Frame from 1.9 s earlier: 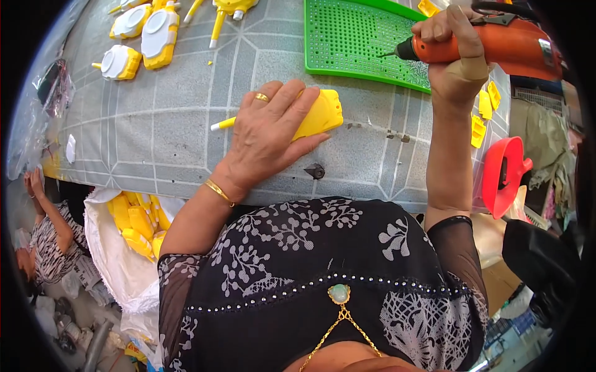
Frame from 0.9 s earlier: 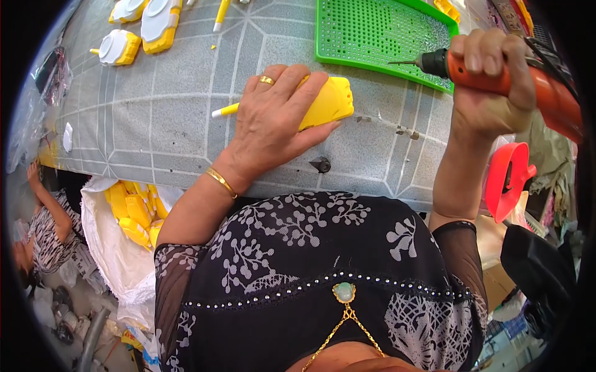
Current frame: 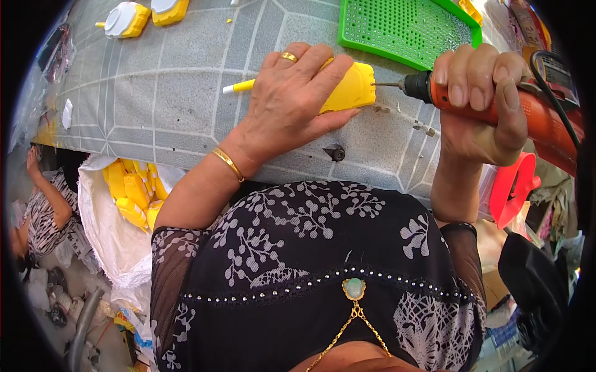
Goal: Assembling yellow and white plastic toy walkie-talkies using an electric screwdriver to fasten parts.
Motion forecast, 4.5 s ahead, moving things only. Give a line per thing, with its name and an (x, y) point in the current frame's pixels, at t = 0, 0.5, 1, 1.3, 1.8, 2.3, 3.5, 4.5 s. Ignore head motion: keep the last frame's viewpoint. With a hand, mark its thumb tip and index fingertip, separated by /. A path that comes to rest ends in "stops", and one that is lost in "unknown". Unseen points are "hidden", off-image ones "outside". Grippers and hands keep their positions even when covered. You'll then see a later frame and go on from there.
orange electric screwdriver: (512, 104) (501, 101) (510, 96) (524, 94) (541, 132) stops
yellow and white toy walkie-talkie: (331, 86) (322, 85) (206, 96) hidden hidden hidden hidden hidden
yellow and white toy walkie-talkie: (170, 7) (170, 7) (170, 7) (170, 7) outside (237, 55) (336, 103) (323, 95)
yellow plastic battery cover: hidden hidden hidden hidden (495, 110) (479, 97) (362, 102) (348, 97)
left hand: (345, 110)/(347, 62) (346, 115)/(351, 64) (246, 116)/(220, 81) (130, 177)/(108, 158) outside (138, 69)/(188, 26) (334, 143)/(328, 65) (342, 145)/(300, 56)
right hand: (508, 91)/(501, 87) (467, 78)/(470, 88) (549, 129)/(535, 109) (514, 75)/(514, 77) (544, 154)/(554, 150) (474, 104)/(489, 87) (386, 127)/(393, 75) (352, 141)/(372, 94)

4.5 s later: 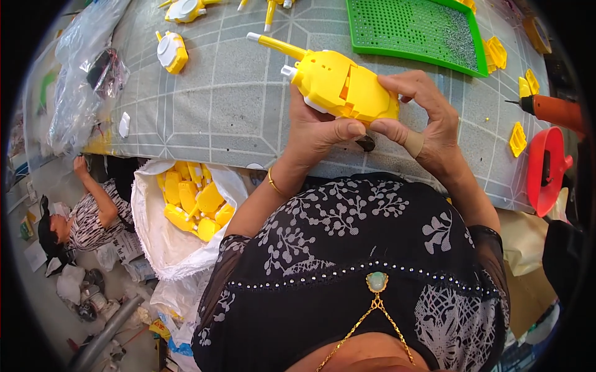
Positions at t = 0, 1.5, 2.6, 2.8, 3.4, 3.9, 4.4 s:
orange electric screwdriver: (557, 111) (557, 111) (519, 29) (517, 29) (532, 42) (521, 38) (520, 36)
yellow plastic battery cover: (372, 96) (350, 90) (370, 91) stops
left hand: (366, 127)/(326, 65) (353, 118)/(347, 76) (359, 116)/(351, 71) (360, 115)/(352, 70) (360, 110)/(350, 66) stops
right hand: (375, 126)/(382, 83) (559, 149)/(571, 151) (471, 2)/(481, 8) (470, 4)/(479, 9) (495, 11)/(501, 19) (478, 7)/(489, 15) (473, 5)/(483, 13)

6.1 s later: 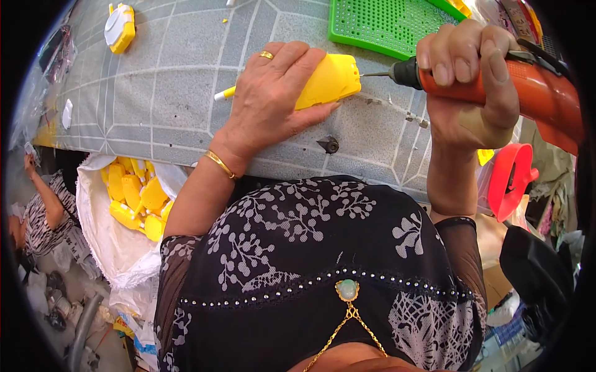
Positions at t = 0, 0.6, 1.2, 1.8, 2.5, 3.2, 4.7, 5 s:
orange electric screwdriver: (512, 86) (498, 74) (498, 82) (504, 82) (532, 105) (561, 158) (550, 212) (550, 212)
yellow and white toy walkie-talkie: outside outside outside outside outside outside (325, 125) (316, 124)
yellow plastic battery cover: hidden hidden hidden hidden hidden (513, 82) (395, 121) (347, 114)
right hand: (499, 60)/(489, 66) (471, 51)/(466, 57) (463, 61)/(461, 73) (410, 58)/(423, 62) (478, 57)/(485, 65) (556, 174)/(547, 110) (402, 113)/(409, 107) (346, 134)/(344, 101)

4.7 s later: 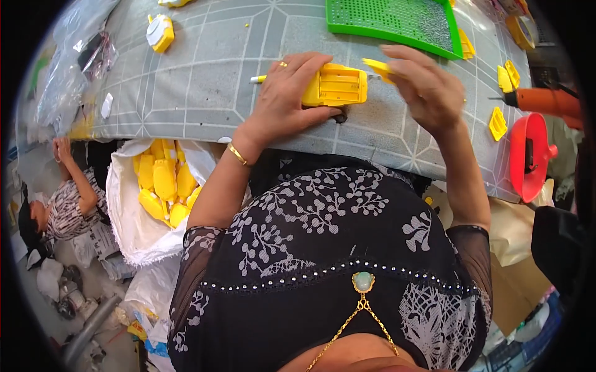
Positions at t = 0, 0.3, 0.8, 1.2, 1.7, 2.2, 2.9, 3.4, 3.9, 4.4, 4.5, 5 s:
orange electric screwdriver: (549, 102) (549, 102) (549, 102) (549, 102) (549, 102) (549, 102) (528, 34) outside outside outside outside outside
yellow and white toy walkie-talkie: (326, 86) (319, 87) (318, 86) (315, 89) (316, 88) (327, 85) (324, 80) (316, 74) stops
yellow plastic battery cover: (379, 69) (347, 81) (348, 78) (338, 88) (334, 85) (344, 82) (343, 76) (338, 72) stops
left hand: (333, 109)/(330, 61) (335, 110)/(331, 61) (336, 107)/(327, 53) (337, 107)/(328, 52) (336, 107)/(325, 56) (330, 104)/(322, 67) (333, 99)/(325, 62) (332, 97)/(322, 58) unknown
right hand: (393, 74)/(391, 60) (352, 106)/(343, 72) (360, 96)/(354, 57) (357, 102)/(335, 70) (359, 99)/(339, 67) (482, 113)/(495, 113) (492, 5)/(495, 3) outside outside outside outside outside

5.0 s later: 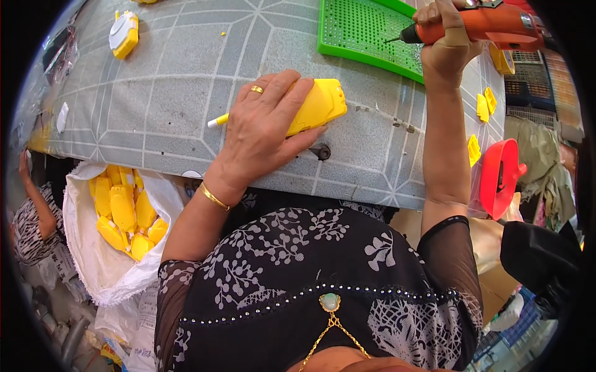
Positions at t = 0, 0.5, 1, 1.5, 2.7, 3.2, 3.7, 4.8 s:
orange electric screwdriver: (481, 25) (477, 23) (484, 27) (479, 24) (476, 23) (494, 66) (474, 74) (469, 61)
right hand: outside outside outside/(460, 0) outside (455, 2)/outside (480, 34)/(470, 52) (454, 41)/(444, 55) (410, 51)/(416, 64)

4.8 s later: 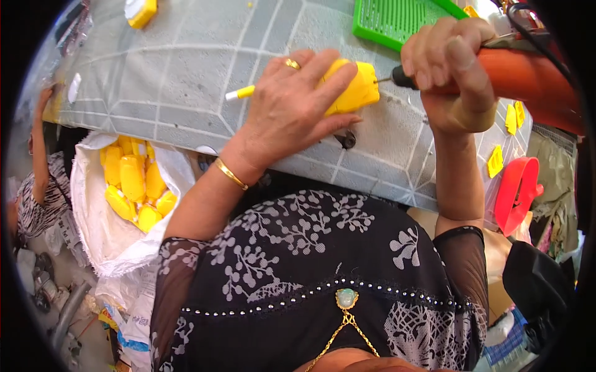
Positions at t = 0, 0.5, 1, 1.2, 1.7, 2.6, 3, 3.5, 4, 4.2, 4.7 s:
orange electric screwdriver: (512, 74) (534, 121) (552, 133) (565, 138) (576, 204) stops
yellow and white toy walkie-talkie: (335, 89) (158, 126) hidden hidden hidden hidden hidden hidden hidden hidden hidden
yellow and white toy walkie-talkie: (141, 9) (141, 9) (141, 9) (141, 3) (169, 8) (282, 22) (296, 28) (294, 28) (303, 22) (310, 20) (314, 16)
yellow plastic battery cover: (358, 86) (173, 102) hidden hidden hidden hidden hidden hidden hidden hidden hidden
yellow plastic battery cover: hidden (477, 19) (477, 19) (477, 19) (460, 6) (324, 2) (341, 25) (345, 37) (348, 33) (340, 27) (340, 30)
left hand: (350, 117)/(353, 67) (196, 134)/(152, 109) (141, 24)/(107, 23) outside (134, 12)/outside (282, 6)/outside (294, 12)/(311, 1) (310, 18)/(309, 3) outside outside (285, 12)/outside
right hand: (456, 52)/(459, 67) (538, 88)/(534, 87) (518, 86)/(521, 85) (532, 97)/(537, 89) (461, 11)/(469, 8) (333, 22)/outside (361, 48)/outside (352, 51)/(366, 6) (341, 61)/(371, 21) (336, 58)/(367, 23) (331, 61)/(362, 28)

